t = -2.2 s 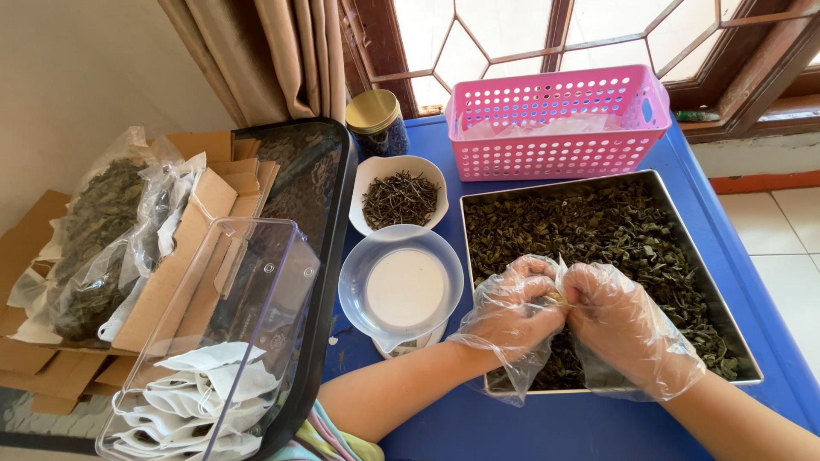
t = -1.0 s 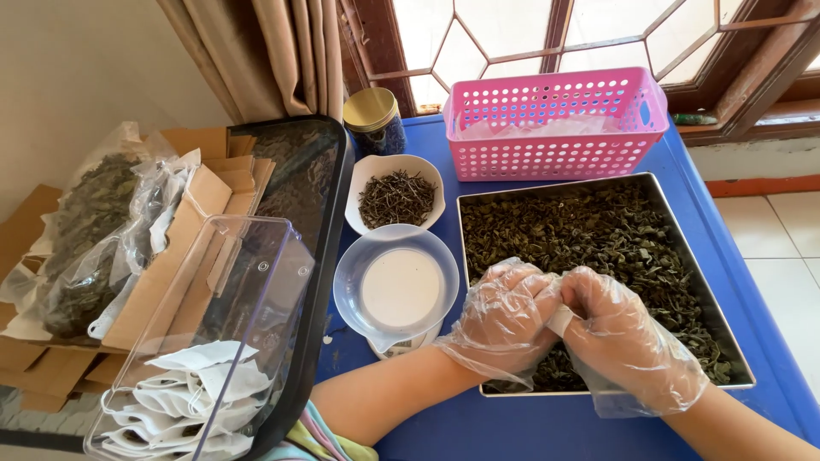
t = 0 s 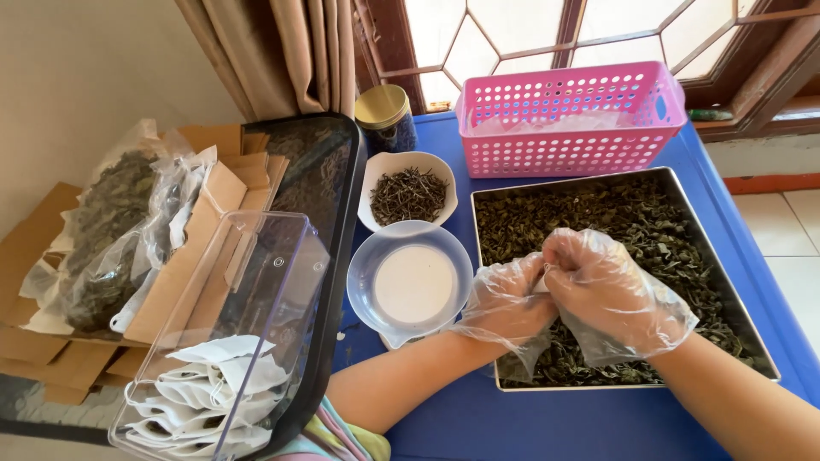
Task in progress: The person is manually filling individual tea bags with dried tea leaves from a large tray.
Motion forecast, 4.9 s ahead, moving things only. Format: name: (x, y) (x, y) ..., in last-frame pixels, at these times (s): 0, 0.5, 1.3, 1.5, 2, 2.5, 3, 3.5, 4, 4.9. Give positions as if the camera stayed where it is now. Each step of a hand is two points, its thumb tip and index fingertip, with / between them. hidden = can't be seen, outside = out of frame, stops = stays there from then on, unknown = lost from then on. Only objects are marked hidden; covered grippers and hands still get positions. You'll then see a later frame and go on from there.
white tea bag: (543, 280) (536, 273) (558, 292) (558, 293) (561, 295) (548, 281) stops
pinch of dried tea leaves: hidden hidden hidden hidden (584, 233) (576, 255) (569, 270) (559, 278) (560, 273) hidden
left hand: (564, 292)/(558, 289) (551, 276)/(540, 284) (566, 285)/(537, 306) (565, 284)/(533, 305) (569, 288)/(538, 304) (558, 275)/(533, 296) (555, 284)/(551, 290) (560, 283)/(556, 282) (563, 285)/(562, 262) (557, 295)/(554, 295)
right hand: (552, 262)/(544, 268) (543, 293)/(543, 285) (588, 246)/(571, 227) (569, 257)/(555, 244) (580, 236)/(573, 225) (577, 261)/(576, 252) (574, 266)/(565, 266) (569, 267)/(565, 268) (568, 280)/(557, 263) (563, 280)/(545, 267)

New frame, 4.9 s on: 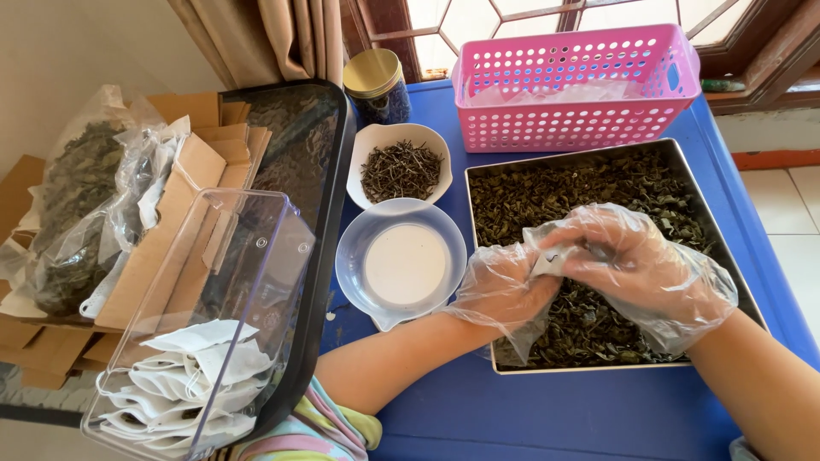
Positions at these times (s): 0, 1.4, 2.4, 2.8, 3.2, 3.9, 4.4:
left hand: (555, 275)/(552, 274) (556, 275)/(551, 263) (558, 270)/(556, 245) (557, 274)/(549, 253) stops
right hand: (562, 260)/(544, 247) (543, 278)/(538, 262) (535, 270)/(540, 262) (542, 244)/(559, 257) (552, 265)/(546, 238) (585, 209)/(576, 198) (594, 211)/(587, 204)

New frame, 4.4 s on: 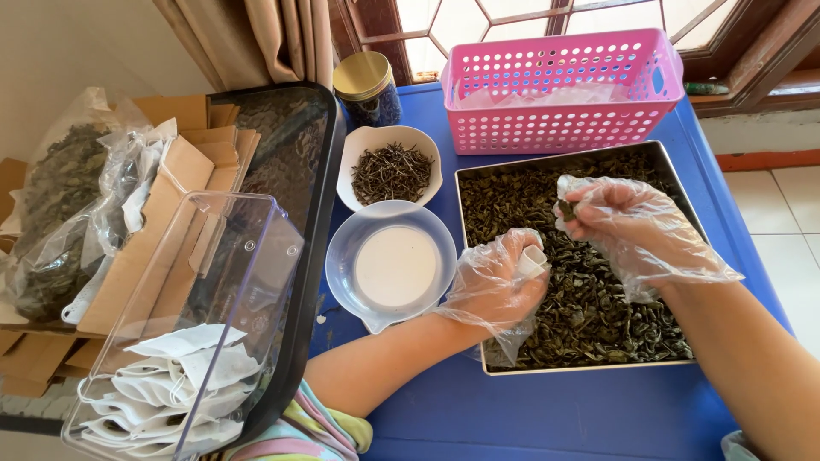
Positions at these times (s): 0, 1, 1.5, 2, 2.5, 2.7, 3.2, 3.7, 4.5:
white tea bag: (530, 262) (529, 266) (528, 264) (528, 263) (524, 271) (525, 272) (526, 256) (542, 243) (526, 239)
pinch of dried tea leaves: (565, 209) (539, 251) (535, 255) hidden hidden hidden hidden hidden hidden
left hand: (541, 272)/(539, 247) (542, 273)/(538, 245) (541, 274)/(536, 252) (536, 277)/(533, 254) (538, 268)/(534, 240) (534, 260)/(534, 245) (532, 248)/(530, 231) (542, 251)/(545, 232) (526, 233)/(530, 234)
right hand: (581, 212)/(575, 205) (550, 250)/(544, 245) (545, 255)/(538, 248) (538, 256)/(538, 250) (531, 281)/(520, 257) (530, 274)/(518, 260) (526, 260)/(527, 249) (548, 240)/(550, 228) (541, 245)/(542, 245)

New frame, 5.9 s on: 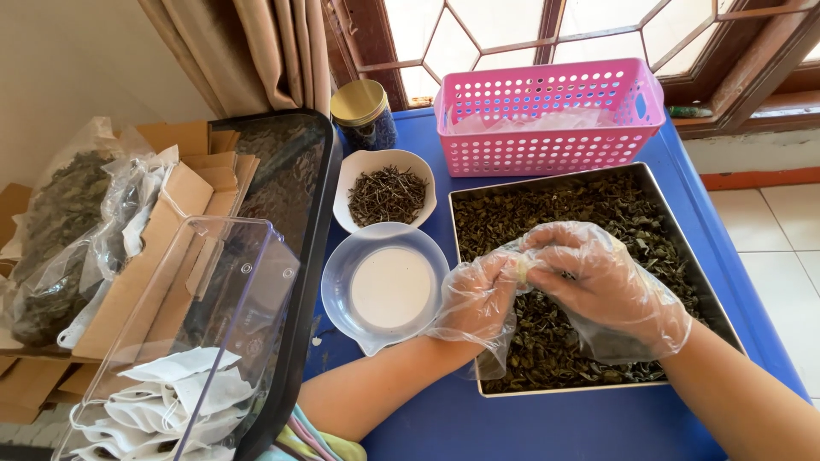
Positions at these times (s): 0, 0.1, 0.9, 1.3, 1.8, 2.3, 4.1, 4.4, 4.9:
white tea bag: (518, 268) (516, 270) (522, 260) (523, 266) (530, 265) (527, 271) (520, 280) (511, 282) (515, 285)
left hand: (518, 263)/(524, 268) (518, 260)/(521, 264) (527, 270)/(530, 260) (548, 279)/(529, 252) (522, 264)/(523, 267) (541, 265)/(548, 273) (543, 296)/(545, 273) (532, 289)/(534, 276) (539, 292)/(530, 299)
right hand: (530, 270)/(529, 277) (528, 273)/(527, 280) (541, 255)/(542, 261) (540, 261)/(525, 260) (552, 253)/(541, 257) (551, 262)/(536, 260) (547, 273)/(541, 270) (535, 284)/(532, 272) (541, 277)/(533, 270)

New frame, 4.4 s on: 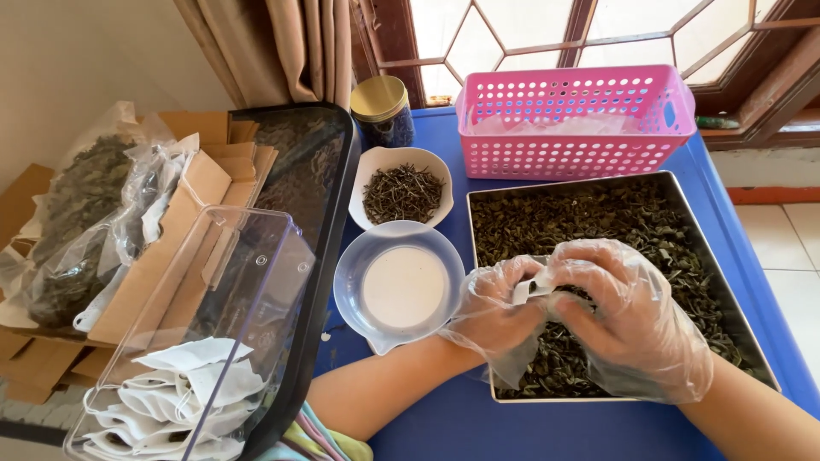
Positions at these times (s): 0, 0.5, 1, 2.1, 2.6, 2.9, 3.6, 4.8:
pinch of dried tea leaves: hidden hidden hidden (564, 270) (553, 275) (550, 285) hidden hidden
left hand: (552, 297)/(554, 283) (560, 300)/(549, 306) (555, 304)/(548, 295) (547, 296)/(545, 279) (551, 295)/(549, 283) (553, 296)/(555, 278) (558, 295)/(552, 282) (550, 302)/(547, 290)
right hand: (559, 292)/(555, 279) (563, 285)/(556, 277) (539, 306)/(550, 308) (586, 262)/(569, 264) (573, 270)/(560, 266) (567, 281)/(557, 278) (585, 282)/(566, 277) (532, 305)/(550, 309)

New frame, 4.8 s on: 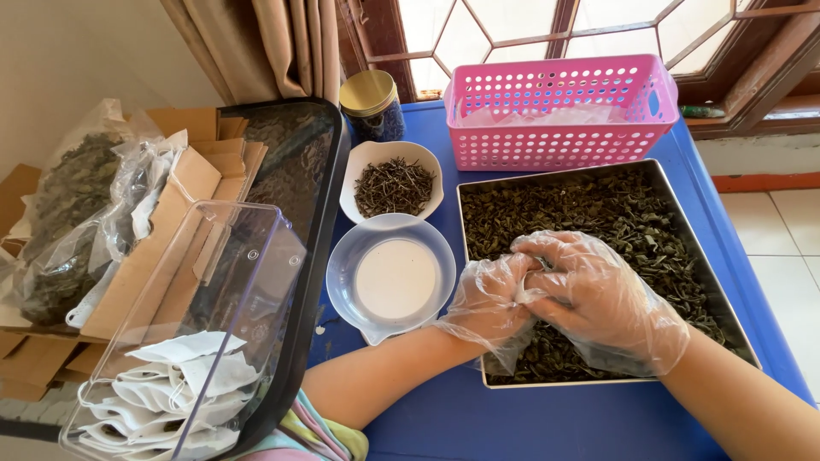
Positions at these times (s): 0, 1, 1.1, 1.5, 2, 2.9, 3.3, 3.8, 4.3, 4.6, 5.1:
left hand: (539, 289)/(536, 277) (541, 288)/(530, 280) (546, 288)/(535, 280) (539, 292)/(541, 278) (548, 284)/(533, 280) (546, 285)/(532, 277) (546, 296)/(538, 282) (541, 296)/(536, 280) (544, 288)/(523, 292) (544, 285)/(533, 291) (552, 286)/(530, 299)
right hand: (521, 291)/(538, 294) (546, 262)/(556, 267) (552, 262)/(548, 264) (547, 285)/(552, 295) (546, 260)/(545, 255) (543, 272)/(538, 267) (529, 290)/(523, 279) (524, 298)/(521, 293) (529, 282)/(534, 289) (541, 267)/(544, 282) (549, 292)/(539, 260)

